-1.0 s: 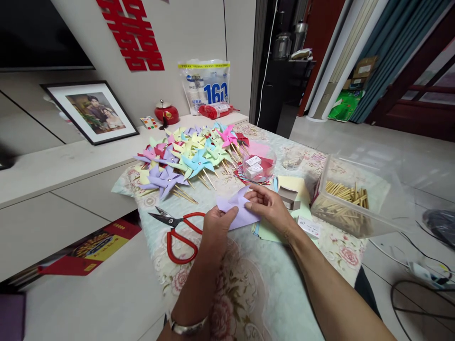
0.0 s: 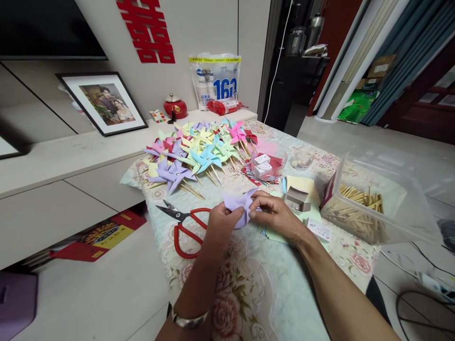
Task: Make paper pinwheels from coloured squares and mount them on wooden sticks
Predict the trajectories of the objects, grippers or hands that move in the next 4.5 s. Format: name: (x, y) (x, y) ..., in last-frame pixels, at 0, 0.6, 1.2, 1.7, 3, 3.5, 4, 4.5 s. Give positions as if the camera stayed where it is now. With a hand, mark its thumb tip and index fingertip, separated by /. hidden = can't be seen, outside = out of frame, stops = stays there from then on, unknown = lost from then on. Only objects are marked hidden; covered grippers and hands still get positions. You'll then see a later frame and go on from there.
right hand: (249, 214)/(251, 217) (254, 214)/(256, 218) (255, 215)/(256, 219) (253, 208)/(255, 209) (312, 209)/(304, 211) (302, 204)/(296, 207) (305, 206)/(302, 206) (303, 205)/(304, 208)

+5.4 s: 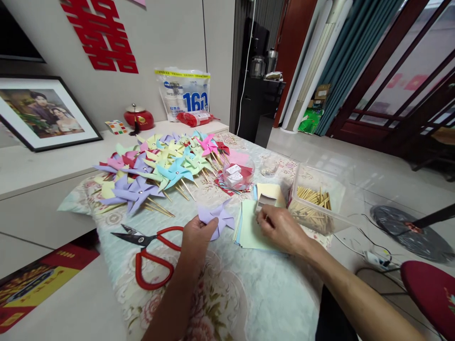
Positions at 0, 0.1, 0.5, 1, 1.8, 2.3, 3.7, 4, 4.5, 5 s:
purple paper pinwheel: (217, 218) (215, 217) (205, 211) (210, 211) (215, 214) (216, 215) (221, 216) stops
left hand: (219, 219)/(217, 219) (218, 217)/(216, 217) (206, 212)/(203, 212) (211, 213)/(208, 213) (220, 217)/(219, 213) (222, 217)/(221, 214) (225, 219)/(224, 216) (225, 219)/(221, 215) (225, 221)/(222, 219) (228, 221)/(224, 214)
right hand: (262, 220)/(261, 226) (252, 227)/(250, 232) (224, 222)/(224, 222) (227, 214)/(228, 215) (224, 216)/(223, 221) (222, 217)/(222, 221) (221, 217)/(227, 195) (222, 218)/(227, 196) (222, 219)/(225, 198) (223, 218)/(226, 202)

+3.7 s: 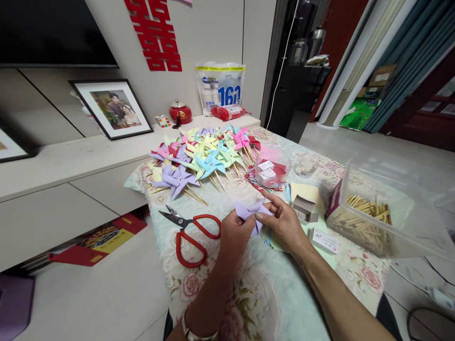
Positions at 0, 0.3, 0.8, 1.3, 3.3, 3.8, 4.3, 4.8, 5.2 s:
wooden stick: hidden hidden hidden hidden hidden hidden hidden (324, 218) (272, 235)
right hand: (256, 213)/(260, 192) (256, 214)/(260, 192) (256, 216)/(258, 194) (257, 214)/(259, 199) (349, 204)/(348, 208) unknown

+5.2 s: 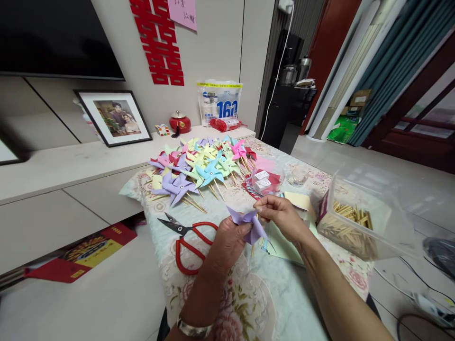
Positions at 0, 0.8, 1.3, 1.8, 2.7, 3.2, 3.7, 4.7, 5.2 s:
purple paper pinwheel: (249, 222) (250, 220) (265, 219) (251, 256) (252, 266) (253, 267) (254, 275) (258, 263) (257, 264)
wooden stick: (269, 240) (253, 236) (244, 234) (249, 227) (240, 228) (237, 228) (231, 219) (233, 219) (235, 220)
left hand: (253, 224)/(253, 218) (254, 223)/(251, 218) (241, 212)/(245, 210) (234, 210)/(244, 211) (243, 212)/(243, 207) (241, 211)/(242, 211) (226, 210)/(223, 204) (226, 210)/(223, 206) (229, 209)/(224, 208)
right hand: (255, 210)/(257, 210) (253, 223)/(253, 220) (267, 221)/(263, 217) (256, 256)/(254, 251) (258, 266)/(253, 263) (259, 267)/(255, 262) (261, 274)/(254, 268) (265, 264)/(259, 258) (265, 266)/(259, 260)

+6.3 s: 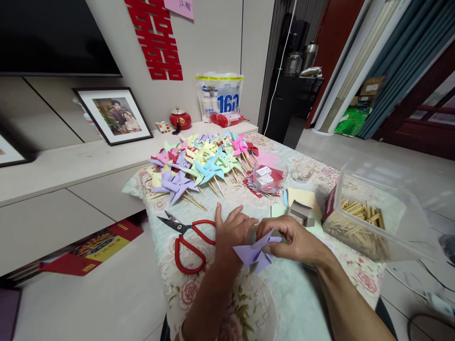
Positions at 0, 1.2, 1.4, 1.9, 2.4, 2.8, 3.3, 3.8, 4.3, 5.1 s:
purple paper pinwheel: (257, 252) (265, 227) stops
left hand: (259, 231)/(260, 224) (257, 220)/(258, 211) (258, 224)/(259, 212) (258, 224)/(261, 212) (258, 224)/(261, 213) (258, 225)/(261, 214) (258, 226)/(261, 213) (254, 226)/(262, 214) (253, 228)/(261, 218) (253, 231)/(265, 224)
right hand: (264, 251)/(261, 249) (274, 218)/(264, 222) (274, 217)/(264, 222) (273, 216)/(264, 221) (273, 216)/(264, 221) (271, 217)/(264, 221) (271, 217)/(263, 222) (271, 216)/(264, 222) (270, 218)/(263, 214) (271, 220)/(267, 222)

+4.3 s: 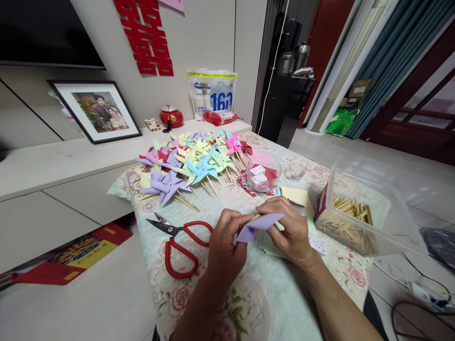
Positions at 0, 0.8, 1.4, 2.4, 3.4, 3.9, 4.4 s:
purple paper pinwheel: (258, 224) (257, 226) (256, 225) (248, 223) (236, 213) (233, 211) (226, 206)
wooden stick: (252, 219) hidden hidden hidden (234, 232) (234, 231) (233, 228)
small metal thumbtack: hidden hidden hidden (249, 221) (236, 212) (233, 211) (226, 205)
left hand: (246, 229)/(255, 218) (247, 231)/(259, 224) (262, 233)/(253, 236) (252, 223)/(247, 231) (241, 214)/(234, 222) (238, 214)/(234, 217) (231, 208)/(230, 208)
right hand: (264, 218)/(257, 214) (265, 220)/(261, 222) (261, 226)/(260, 221) (261, 216)/(251, 215) (260, 212)/(255, 209) (246, 223)/(243, 215) (238, 233)/(245, 242)

